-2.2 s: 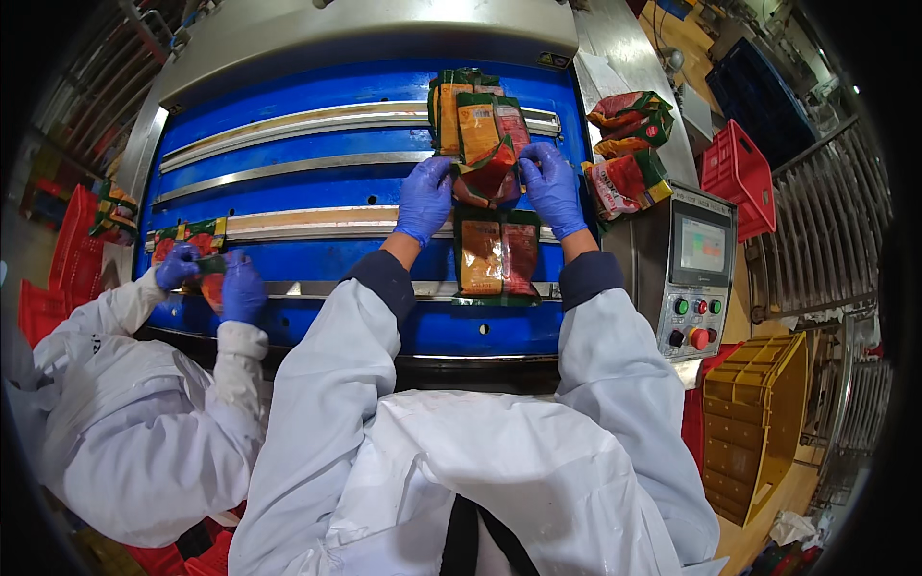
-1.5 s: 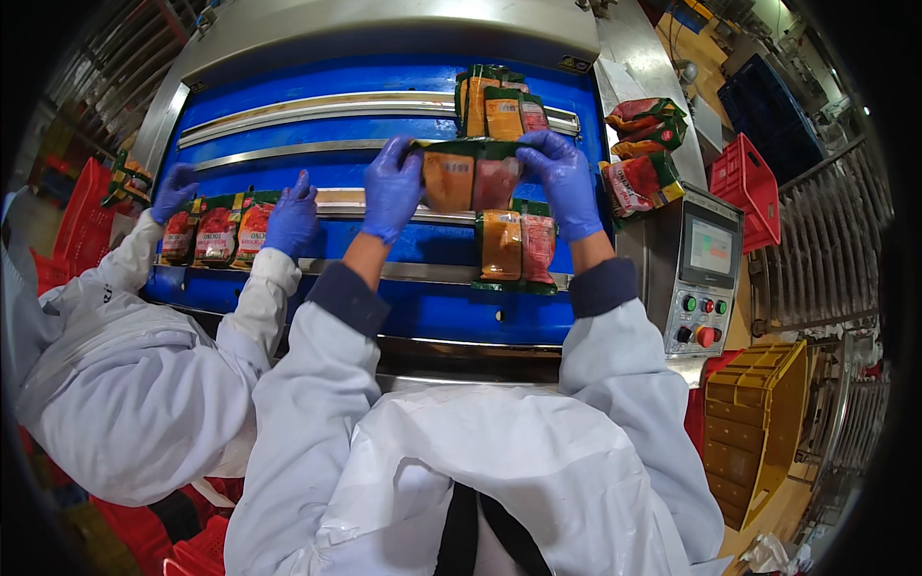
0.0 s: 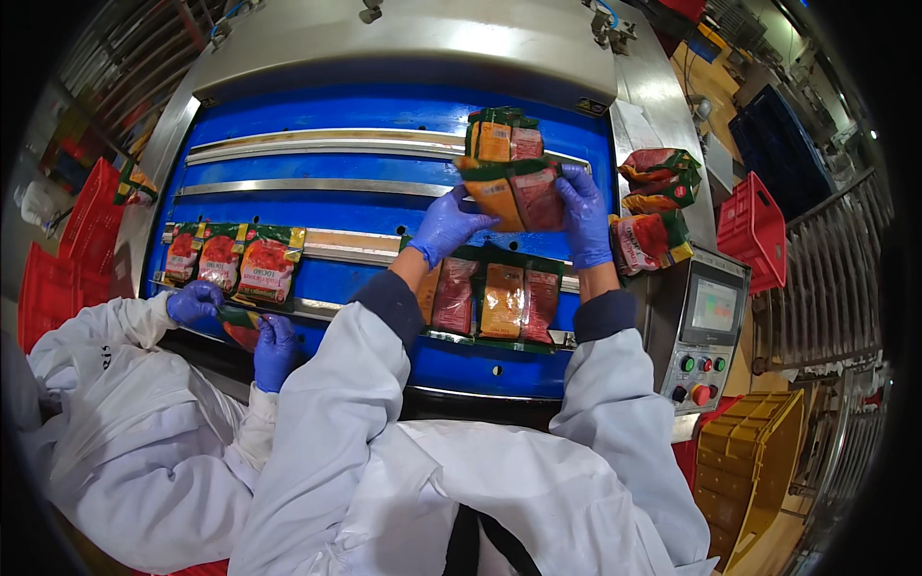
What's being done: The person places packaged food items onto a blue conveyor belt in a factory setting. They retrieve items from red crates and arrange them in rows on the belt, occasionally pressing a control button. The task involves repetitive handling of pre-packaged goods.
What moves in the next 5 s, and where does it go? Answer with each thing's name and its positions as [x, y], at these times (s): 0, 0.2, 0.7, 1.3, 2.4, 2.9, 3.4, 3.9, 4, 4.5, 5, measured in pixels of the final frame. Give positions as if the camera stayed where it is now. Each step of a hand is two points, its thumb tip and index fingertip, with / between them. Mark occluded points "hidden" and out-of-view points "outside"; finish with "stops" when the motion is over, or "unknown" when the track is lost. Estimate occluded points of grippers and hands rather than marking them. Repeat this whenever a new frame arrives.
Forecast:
orange and pink meat pouch with green edges: [516, 196] [525, 232] [521, 235] [441, 186] [373, 165] [507, 190] [681, 216] hidden hidden hidden hidden
orange and pink meat pouch with green edges: [507, 141] [507, 141] [507, 141] [507, 141] [507, 141] [507, 141] [507, 141] [507, 141] [507, 141] [507, 141] [502, 163]
left hand: [494, 223]/[482, 197] [506, 228]/[504, 211] [490, 227]/[483, 215] [407, 168]/[400, 157] [379, 133]/[374, 120] [444, 121]/[446, 130] [493, 126]/[477, 127] [477, 122]/[472, 125] [471, 128]/[463, 123] [464, 150]/[463, 137] [466, 150]/[464, 135]
right hand: [561, 183]/[560, 176] [565, 228]/[565, 222] [568, 215]/[566, 209] [490, 152]/[487, 148] [405, 133]/[405, 132] [552, 178]/[550, 176] [734, 197]/[729, 198] [707, 222]/[708, 226] [703, 194]/[705, 198] [463, 119]/[476, 107] [484, 130]/[492, 137]

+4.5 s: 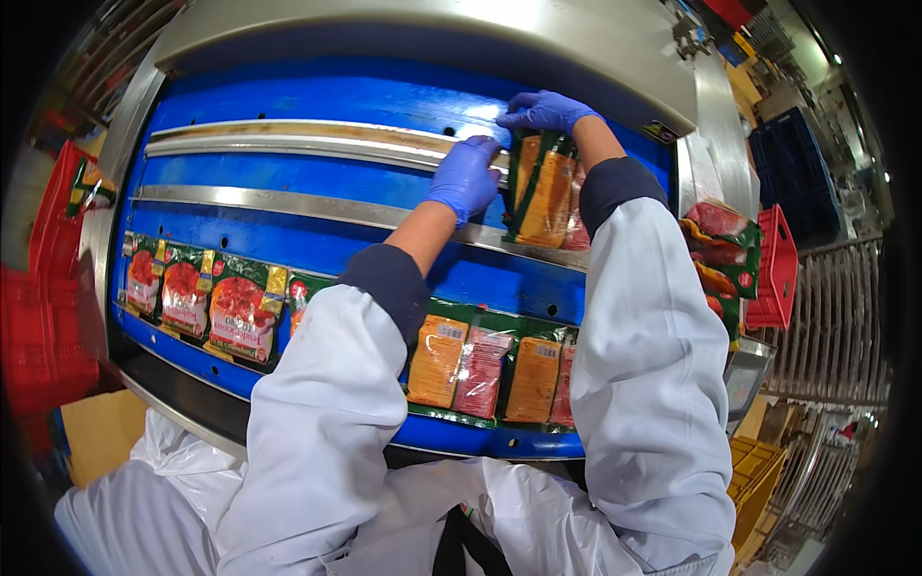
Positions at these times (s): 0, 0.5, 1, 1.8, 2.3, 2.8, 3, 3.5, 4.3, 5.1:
orange and pink meat pouch with green edges: [553, 194] [558, 213] [570, 219] [608, 259] [687, 426] [666, 401] [672, 436] [665, 441] stops
orange and pink meat pouch with green edges: hidden hidden hidden hidden [729, 416] [692, 383] [688, 381] [684, 392] stops
left hand: [496, 169]/[495, 148] [502, 174]/[499, 147] [578, 207]/[549, 150] [641, 214]/[633, 204] [724, 410]/[727, 396] [680, 396]/[674, 356] [676, 455]/[693, 402] [638, 423]/[654, 395] [252, 373]/[226, 356] [268, 405]/[217, 379]
right hand: [497, 122]/[511, 103] [539, 159]/[541, 164] [589, 242]/[597, 208] [625, 425]/[635, 401] [668, 441]/[694, 437] [650, 422]/[658, 416] [650, 464]/[672, 452] [629, 473]/[639, 471] [676, 411]/[684, 402] [610, 67]/[609, 70]

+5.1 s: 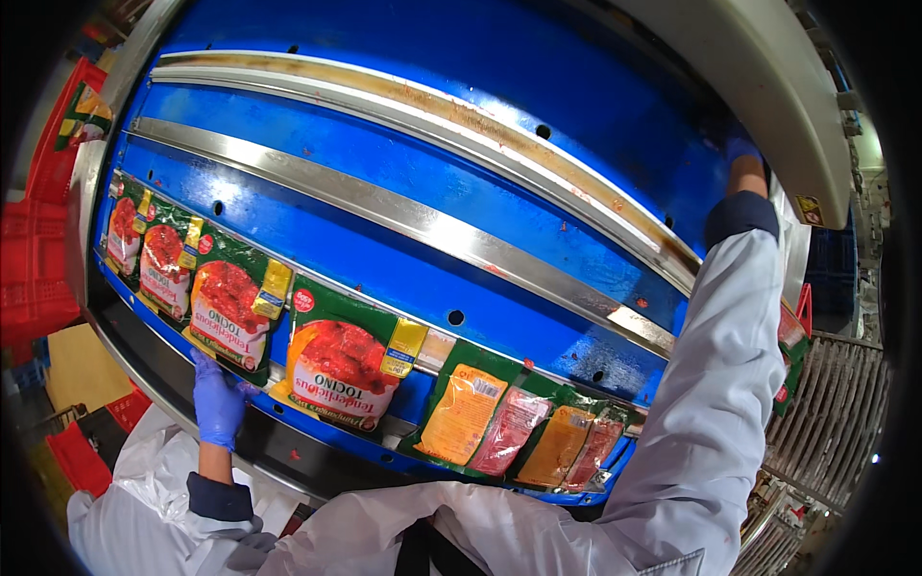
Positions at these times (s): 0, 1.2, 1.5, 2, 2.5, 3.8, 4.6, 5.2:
green and red tocino pouch: hidden hidden [701, 131] [430, 478] [442, 519] [444, 491] [677, 86] hidden
left hand: [253, 390]/[199, 350] [265, 382]/[208, 348] [267, 371]/[212, 335] [373, 482]/[411, 441] [426, 552]/[442, 511] [372, 445]/[385, 437] [279, 397]/[287, 389] [364, 429]/[370, 423]
right hand: [721, 109]/[716, 111] [718, 104]/[710, 100] [720, 151]/[713, 141] [512, 514]/[514, 504] [566, 473]/[555, 458] [469, 495]/[464, 454] [691, 143]/[671, 128] [679, 529]/[676, 516]

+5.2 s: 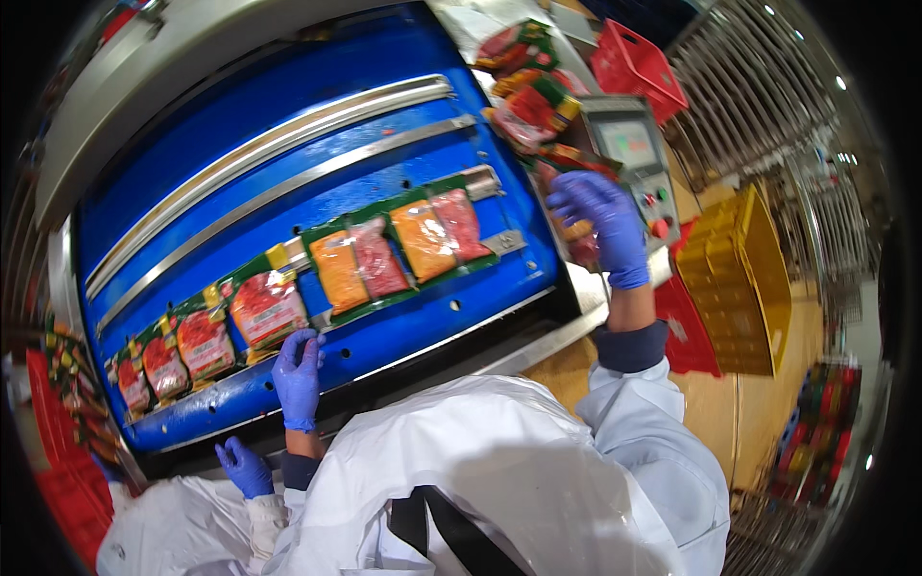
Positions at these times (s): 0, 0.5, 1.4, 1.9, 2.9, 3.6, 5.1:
orange and pink meat pouch with green edges: [579, 238] [579, 238] [579, 238] [515, 239] [468, 248] [466, 233] [455, 231]
orange and pink meat pouch with green edges: [576, 163] [576, 163] [576, 163] [576, 163] [576, 163] [576, 163] [327, 289]
left hand: [315, 340]/[317, 335] [368, 352]/[347, 331] [370, 315]/[351, 288] [449, 311]/[413, 251] [419, 228]/[413, 225] [464, 237]/[445, 192] [343, 296]/[312, 263]
right hand: [575, 185]/[563, 183] [640, 232]/[637, 206] [632, 231]/[633, 223] [572, 232]/[568, 214] [495, 195]/[490, 188] [464, 169]/[459, 165] [375, 249]/[364, 243]

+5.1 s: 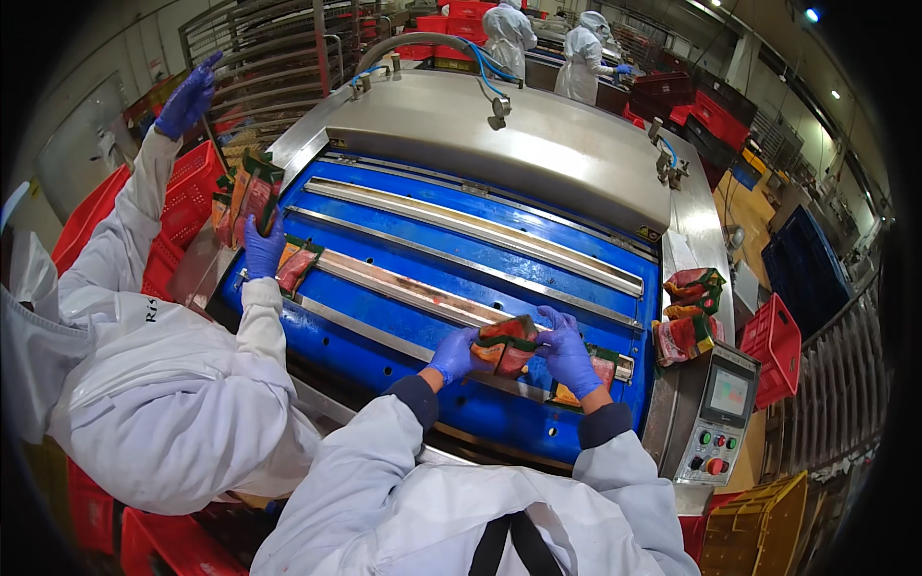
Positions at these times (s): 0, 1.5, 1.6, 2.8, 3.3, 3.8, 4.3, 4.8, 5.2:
orange and pink meat pouch with green edges: [506, 346] [508, 361] [511, 360] [532, 361] stops
green and red tocino pouch: [684, 338] [684, 338] [684, 338] [684, 338] [685, 338] [498, 326] [462, 344] [465, 346] [472, 336]
left hand: [495, 363]/[491, 330] [476, 343]/[479, 339] [478, 340]/[481, 337] [530, 360]/[517, 327] [514, 350]/[497, 316] [491, 339]/[490, 314] [424, 334]/[426, 325] [442, 312]/[442, 311] [461, 310]/[453, 292]
right hand: [539, 352]/[537, 343] [550, 358]/[551, 354] [553, 357]/[554, 355] [565, 351]/[565, 340] [695, 343]/[698, 332] [541, 331]/[533, 316] [497, 338]/[494, 330] [503, 325]/[505, 322] [503, 317]/[506, 314]

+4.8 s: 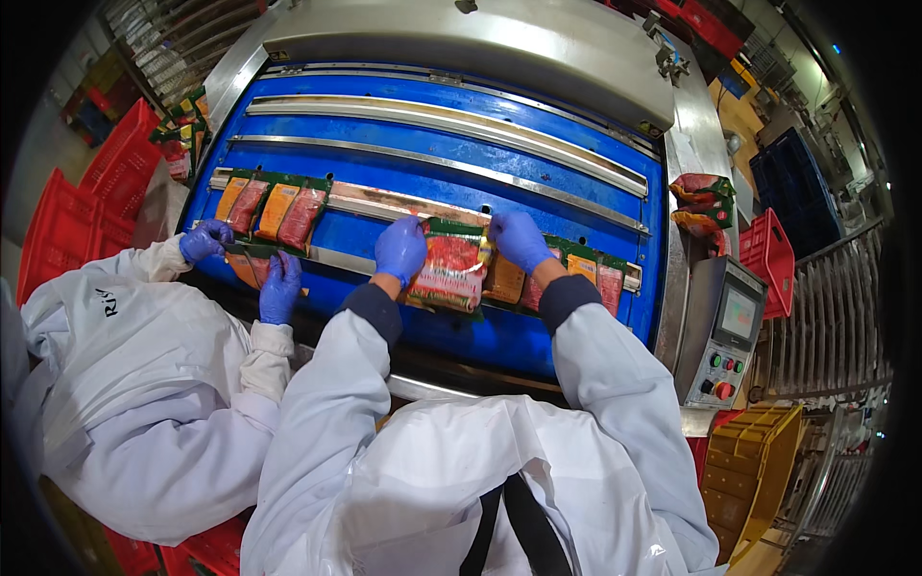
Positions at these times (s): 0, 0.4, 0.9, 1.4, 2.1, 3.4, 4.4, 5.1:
left hand: [418, 226]/[418, 223] [440, 220]/[428, 200] [484, 240]/[471, 208] [448, 307]/[442, 282] [424, 326]/[398, 289] [415, 320]/[400, 294] [415, 317]/[397, 288] [418, 311]/[402, 288]
right hand: [491, 233]/[493, 228] [489, 222]/[492, 218] [491, 243]/[486, 231] [635, 341]/[633, 334] [597, 361]/[620, 344] stops

